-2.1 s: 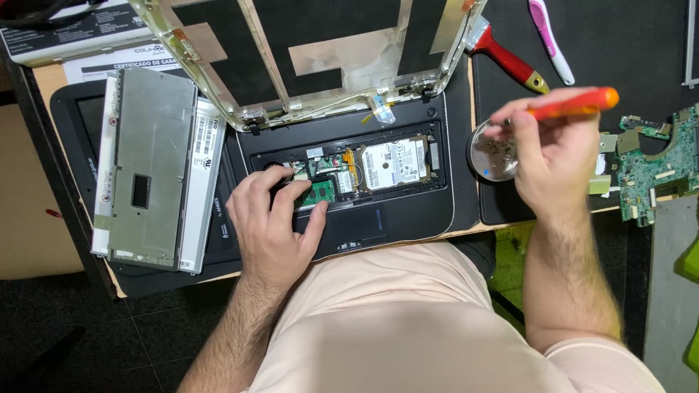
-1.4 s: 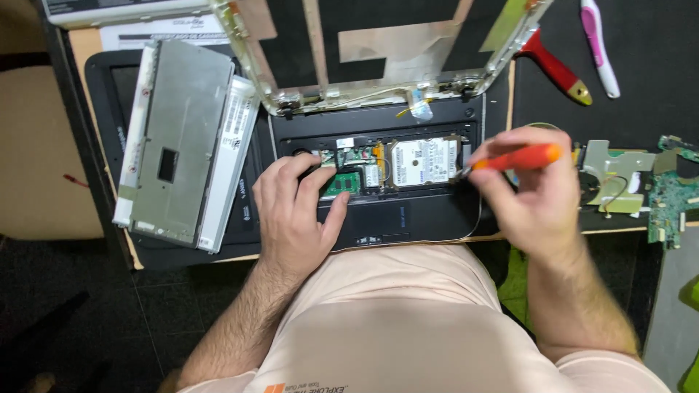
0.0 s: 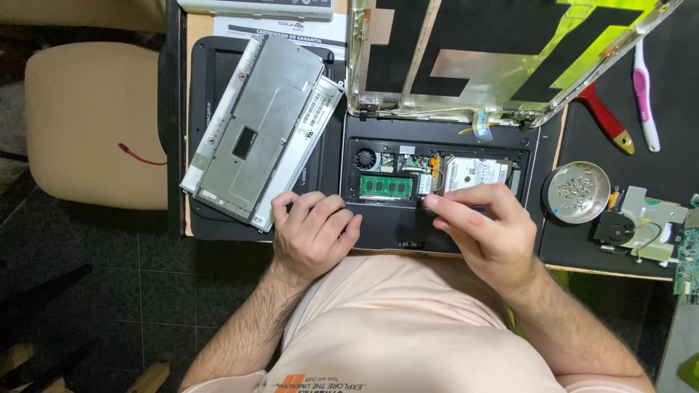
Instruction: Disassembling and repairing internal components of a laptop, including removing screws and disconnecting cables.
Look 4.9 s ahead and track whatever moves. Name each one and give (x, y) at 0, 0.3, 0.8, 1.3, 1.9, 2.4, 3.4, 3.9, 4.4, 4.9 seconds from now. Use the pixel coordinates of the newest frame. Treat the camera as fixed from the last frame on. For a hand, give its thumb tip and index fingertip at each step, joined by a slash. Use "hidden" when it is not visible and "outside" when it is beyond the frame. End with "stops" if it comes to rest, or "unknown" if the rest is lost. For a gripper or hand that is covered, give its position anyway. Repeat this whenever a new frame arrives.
orange-handled screwdriver: (434, 202) (448, 216) (450, 204) (446, 199) (441, 207) (441, 195) (632, 132) (636, 116) (420, 180) (366, 188)
right hand: (437, 213)/(429, 198) (433, 237)/(460, 206) (448, 212)/(441, 202) (462, 199)/(433, 195) (445, 214)/(434, 199) (452, 206)/(434, 171) (605, 131)/(620, 125) (615, 117)/(623, 113) (406, 201)/(429, 155) (358, 191)/(364, 169)

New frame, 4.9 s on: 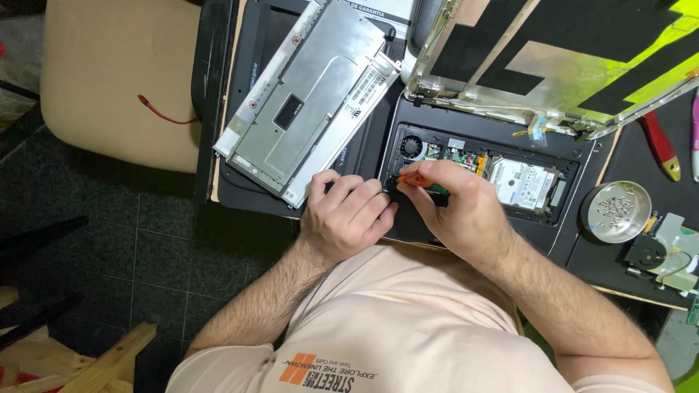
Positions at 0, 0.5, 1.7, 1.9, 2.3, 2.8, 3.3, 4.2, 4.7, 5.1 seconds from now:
orange-handled screwdriver: (413, 179) hidden (408, 184) (408, 189) (410, 182) (412, 194) (414, 172) outside (689, 143) (661, 171)
right hand: (401, 180)/(419, 158) (397, 202)/(392, 190) (425, 183)/(397, 171) (412, 193)/(395, 188) (424, 178)/(395, 180) (393, 214)/(406, 180) (413, 179)/(401, 155) (664, 151)/(664, 148) (664, 141)/(671, 140) (626, 161)/(645, 155)

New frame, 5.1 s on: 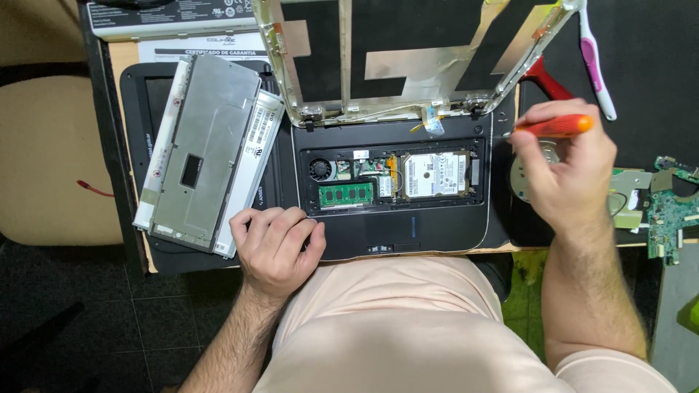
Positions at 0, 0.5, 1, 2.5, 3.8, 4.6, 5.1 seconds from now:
orange-handled screwdriver: (549, 129) (521, 134) (517, 134) (514, 135) (519, 135) (530, 126) (578, 102)
right hand: (518, 127)/(531, 117) (493, 136)/(534, 120) (494, 140)/(541, 126) (531, 137)/(525, 125) (526, 138)/(537, 125) (538, 128)/(537, 113) (545, 113)/(576, 89)

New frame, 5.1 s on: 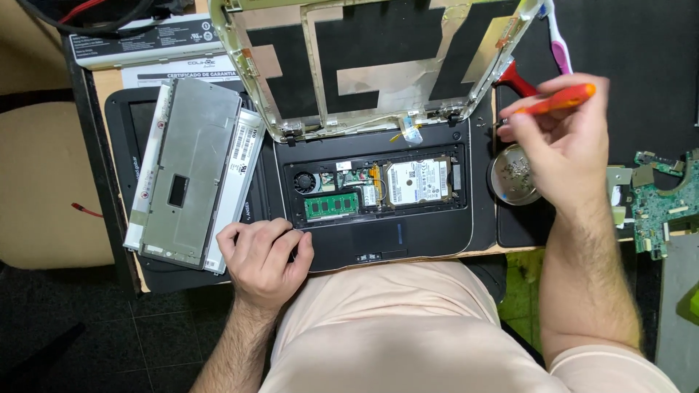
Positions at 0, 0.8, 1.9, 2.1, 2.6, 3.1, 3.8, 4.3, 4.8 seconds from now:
orange-handled screwdriver: (548, 104) (549, 119) (300, 154) (301, 155) (282, 162) (277, 164) (278, 157) (279, 150) (496, 133)
left hand: (308, 228)/(300, 236) (304, 231)/(299, 239) (293, 230)/(285, 238) (293, 229)/(285, 237) (291, 229)/(285, 237) (293, 230)/(286, 236) (293, 229)/(286, 237) stops
right hand: (518, 116)/(544, 91) (516, 116)/(511, 122) (296, 160)/(300, 140) (290, 168)/(304, 133) (284, 166)/(265, 153) (286, 166)/(271, 141) (283, 161)/(285, 141) (295, 141)/(274, 129) (551, 126)/(519, 109)

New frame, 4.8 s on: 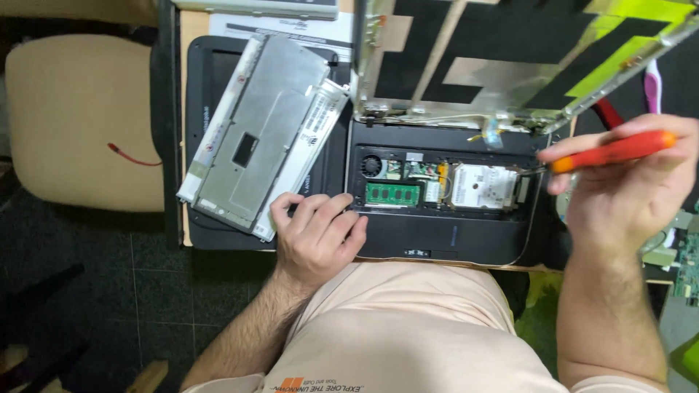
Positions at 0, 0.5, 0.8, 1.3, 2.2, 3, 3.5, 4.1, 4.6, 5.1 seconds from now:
orange-handled screwdriver: (601, 155) (642, 135) (623, 127) (649, 127) (449, 161) (445, 169) (458, 168) (456, 159) (454, 163) (456, 153)
right hand: (679, 159)/(627, 135) (602, 129)/(617, 129) (590, 123)/(584, 134) (623, 121)/(619, 124) (429, 160)/(453, 139) (432, 180)/(439, 154) (451, 181)/(473, 162) (472, 161)/(467, 145) (453, 170)/(453, 157) (476, 148)/(447, 133)

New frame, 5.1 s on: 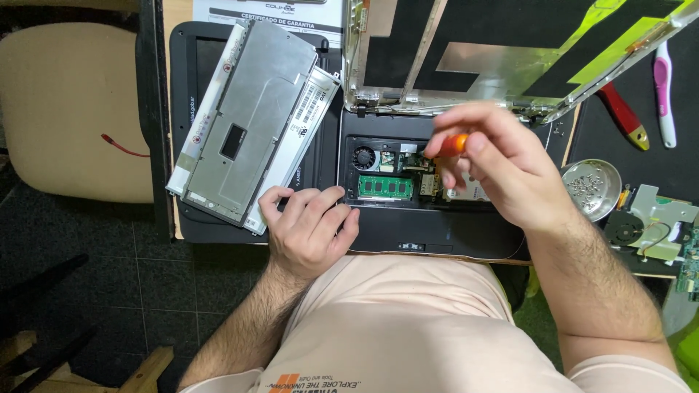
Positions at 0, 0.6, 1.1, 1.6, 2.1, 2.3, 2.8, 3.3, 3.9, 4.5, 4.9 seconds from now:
orange-handled screwdriver: (450, 146) (441, 149) (446, 154) (439, 145) (470, 144) (569, 145) (640, 123) (664, 122) (463, 232) (449, 227) (454, 225)
left hand: (354, 204)/(347, 212) (354, 204)/(347, 212) (354, 204)/(347, 212) (353, 204)/(346, 212) (352, 204)/(347, 213) (354, 205)/(347, 211) (354, 204)/(348, 213) (399, 212)/(387, 217) (421, 199)/(425, 194) (423, 200)/(419, 199) (423, 206)/(423, 194)
right hand: (470, 141)/(440, 125) (460, 147)/(430, 146) (434, 171)/(457, 146) (448, 148)/(434, 121) (465, 146)/(469, 127) (586, 153)/(594, 128) (604, 121)/(618, 121) (630, 118)/(643, 120) (447, 188)/(449, 189) (444, 173)/(460, 198) (435, 174)/(456, 191)

